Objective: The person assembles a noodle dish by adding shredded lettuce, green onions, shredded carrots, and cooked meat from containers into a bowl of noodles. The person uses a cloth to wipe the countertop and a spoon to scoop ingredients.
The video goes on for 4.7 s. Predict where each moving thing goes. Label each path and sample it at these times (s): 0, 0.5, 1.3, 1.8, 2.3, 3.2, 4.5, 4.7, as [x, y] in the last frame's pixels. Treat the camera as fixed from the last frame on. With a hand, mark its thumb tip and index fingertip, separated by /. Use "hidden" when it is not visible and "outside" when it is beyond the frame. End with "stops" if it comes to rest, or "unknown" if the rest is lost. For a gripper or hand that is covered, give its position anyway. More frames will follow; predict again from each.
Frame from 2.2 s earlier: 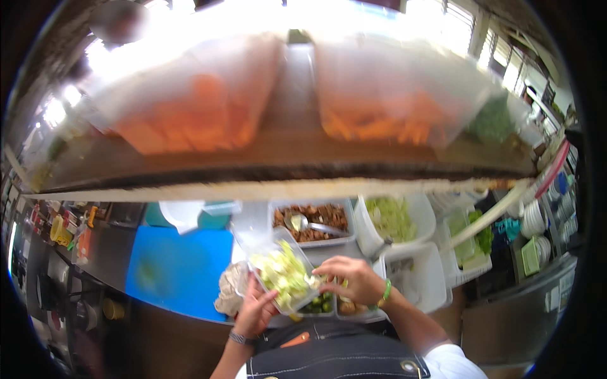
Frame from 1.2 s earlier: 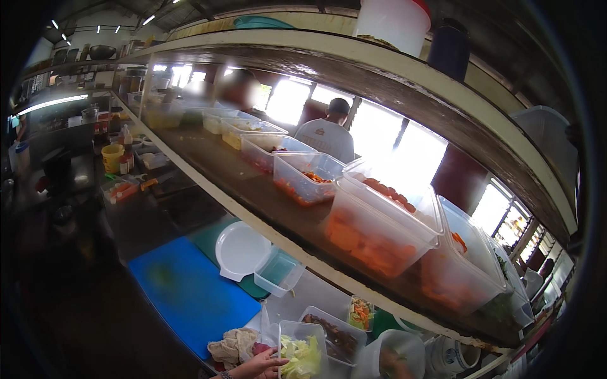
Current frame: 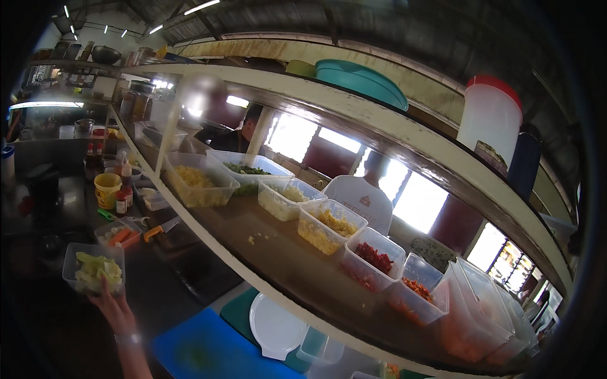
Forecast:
clear plastic container of mixed vegetables: [95, 269] [131, 245] [130, 274] [197, 303] [320, 378] outside outside outside
left hand: [121, 286]/[91, 277] [143, 255]/[118, 254] [137, 284]/[117, 276] [200, 317]/[178, 302] [315, 376]/[301, 358] outside outside outside
right hand: outside outside outside outside outside outside outside [509, 364]/[514, 352]

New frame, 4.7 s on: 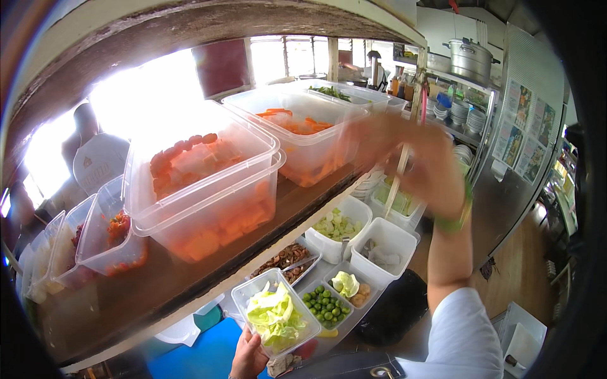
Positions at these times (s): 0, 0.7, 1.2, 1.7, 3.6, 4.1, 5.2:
clear plastic container of mixed vegetables: [275, 315] [250, 322] [236, 309] [237, 314] [362, 300] [291, 303] [332, 304]
handful of sliced green vegetables: hidden hidden [334, 98] [348, 101] [352, 288] [282, 292] [319, 284]
handful of shredded carrots: hidden hidden hidden hidden hidden [306, 129] [328, 57]
left hand: [257, 335]/[262, 314] [238, 344]/[242, 330] [232, 347]/[237, 333] [233, 346]/[237, 334] [340, 321]/[334, 282] [277, 337]/[267, 304] [299, 338]/[300, 300]
right hand: [368, 164]/[357, 148] [347, 118]/[327, 96] [327, 108]/[320, 96] [344, 113]/[331, 96] [359, 254]/[343, 241] [264, 129]/[258, 116] [329, 66]/[317, 68]

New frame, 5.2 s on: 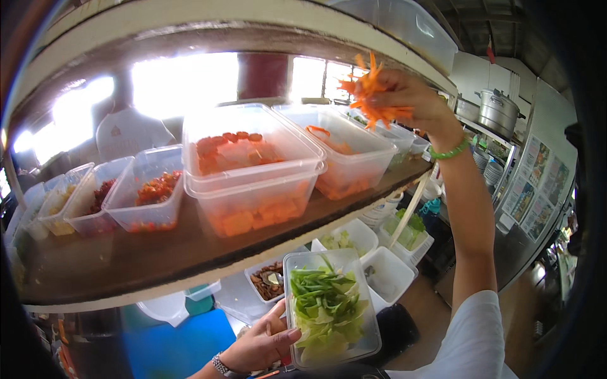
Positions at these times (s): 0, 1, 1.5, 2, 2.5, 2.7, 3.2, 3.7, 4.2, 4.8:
clear plastic container of mixed vegetables: [330, 307] [318, 302] [306, 302] [321, 306] [295, 308] [275, 309] [268, 314] [298, 322] [260, 298] [309, 294]
handful of sliced green vegetables: [322, 287] [315, 305] [294, 299] hidden hidden hidden hidden hidden hidden hidden
handful of shredded carrots: [373, 93] [311, 289] [298, 282] [312, 291] [290, 304] [271, 306] [261, 309] [283, 317] hidden hidden
small handful of shredded carrots: hidden hidden [328, 145] [381, 211] [288, 295] [268, 297] [260, 298] hidden hidden hidden
handful of carrot slices: hidden hidden hidden hidden hidden [242, 153] [258, 141] [283, 297] [258, 292] [303, 279]
left hand: [295, 330]/[300, 300] [298, 328]/[287, 295] [282, 329]/[276, 292] [290, 329]/[295, 301] [276, 340]/[276, 296] [258, 342]/[258, 301] [251, 352]/[245, 312] [260, 349]/[259, 309] [239, 337]/[243, 313] [298, 312]/[285, 294]
right hand: [372, 100]/[362, 100] [343, 154]/[321, 148] [339, 167]/[321, 162] [393, 227]/[376, 212] [252, 164]/[232, 155] [253, 168]/[223, 165] [262, 137]/[252, 128] [301, 293]/[273, 290] [404, 118]/[403, 119] [419, 129]/[420, 126]

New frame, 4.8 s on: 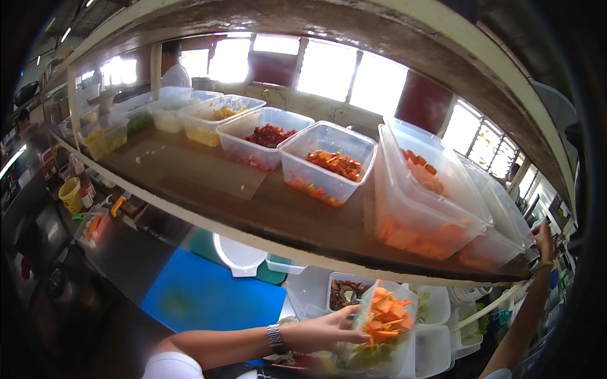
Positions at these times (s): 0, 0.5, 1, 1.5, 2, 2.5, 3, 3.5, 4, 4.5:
clear plastic container of mixed vegetables: [381, 325] [409, 344] hidden hidden hidden hidden hidden hidden hidden hidden
clear plastic container for cabbage: hidden [306, 334] [306, 334] [306, 334] [302, 336] [266, 329] [273, 322] stops
handful of carrot slices: [387, 311] [405, 339] hidden hidden hidden hidden hidden hidden hidden hidden
left hand: [366, 335]/[359, 313] [387, 348]/[390, 335] [380, 247]/[383, 249] [340, 266]/[340, 258] [289, 332]/[285, 324] [247, 333]/[247, 327] [257, 327]/[255, 325] [263, 328]/[265, 323] [263, 320]/[264, 318] [257, 324]/[260, 320]
right hand: [534, 234]/[536, 231] [438, 356]/[441, 343] outside [437, 344]/[441, 336] [404, 310]/[404, 300] [421, 295]/[422, 284] [402, 300]/[405, 290] [413, 294]/[421, 287] [425, 301]/[429, 283] [418, 300]/[420, 282]

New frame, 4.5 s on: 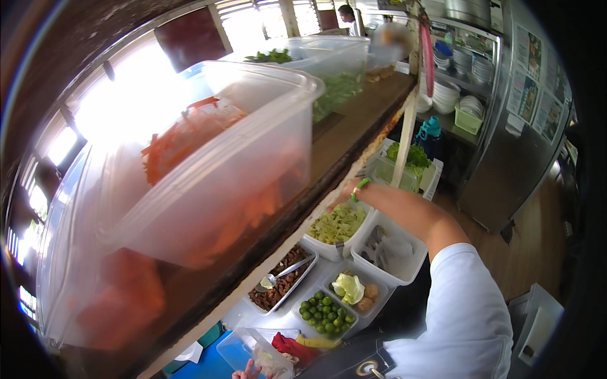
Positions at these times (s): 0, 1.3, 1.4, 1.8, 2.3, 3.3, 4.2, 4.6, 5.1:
clear plastic container for cabbage: [254, 354] [252, 356] [249, 354] [249, 354] [249, 354] [278, 319] [293, 280] [278, 303] [281, 310]
empty clear plastic container: [191, 310] [191, 310] [191, 310] [210, 278] [214, 313] stops
handful of chopped cabbage: hidden hidden [328, 195] [332, 199] [338, 204] hidden [279, 284] [277, 302] [276, 311]
left hand: [246, 378]/[246, 370] [243, 368]/[230, 370] [229, 356]/[208, 357] [237, 283]/[236, 285] [233, 355]/[208, 353] [269, 352]/[252, 334] [299, 300]/[257, 290] [278, 329]/[256, 307] [277, 335]/[252, 316]
right hand: [329, 213]/[312, 198] [331, 211]/[319, 201] [331, 205]/[319, 192] [342, 214]/[327, 204] [349, 216]/[333, 202] [325, 206]/[315, 198] [285, 289]/[265, 270] [332, 227]/[329, 211] [343, 230]/[329, 228]

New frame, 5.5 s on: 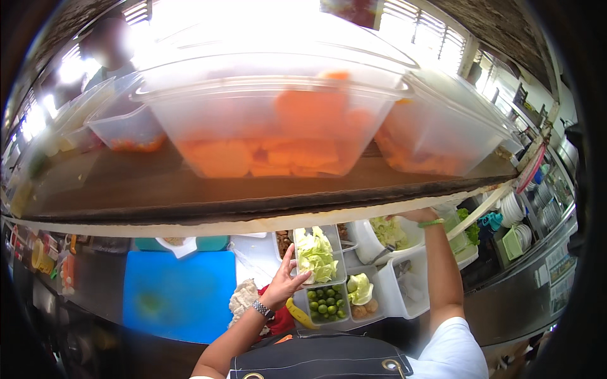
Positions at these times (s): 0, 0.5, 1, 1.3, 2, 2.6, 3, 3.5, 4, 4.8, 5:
clear plastic container for cabbage: [318, 255] [312, 262] [272, 272] [312, 261] [301, 251] [312, 261] [306, 275] [305, 284] [296, 274] [329, 263] [356, 255]
handful of chopped cabbage: [316, 254] [310, 261] [271, 272] [310, 263] [300, 257] [294, 277] [293, 286] [298, 289] [292, 279] [329, 270] [361, 266]
left hand: [310, 274]/[293, 245] [294, 277]/[286, 258] [263, 301]/[252, 267] [300, 294]/[286, 257] [284, 294]/[274, 242] [273, 315]/[265, 258] [264, 326]/[262, 263] [268, 324]/[270, 268] [266, 312]/[269, 266] [276, 300]/[289, 249] [305, 296]/[325, 244]
right hand: [384, 213]/[381, 206] [372, 206]/[367, 196] [386, 199]/[384, 192] [332, 247]/[328, 236] [522, 158]/[520, 125] [479, 116]/[468, 87] [530, 216]/[529, 224] [355, 255]/[363, 254] [511, 111]/[509, 94] [448, 96]/[449, 85] [454, 74]/[460, 74]

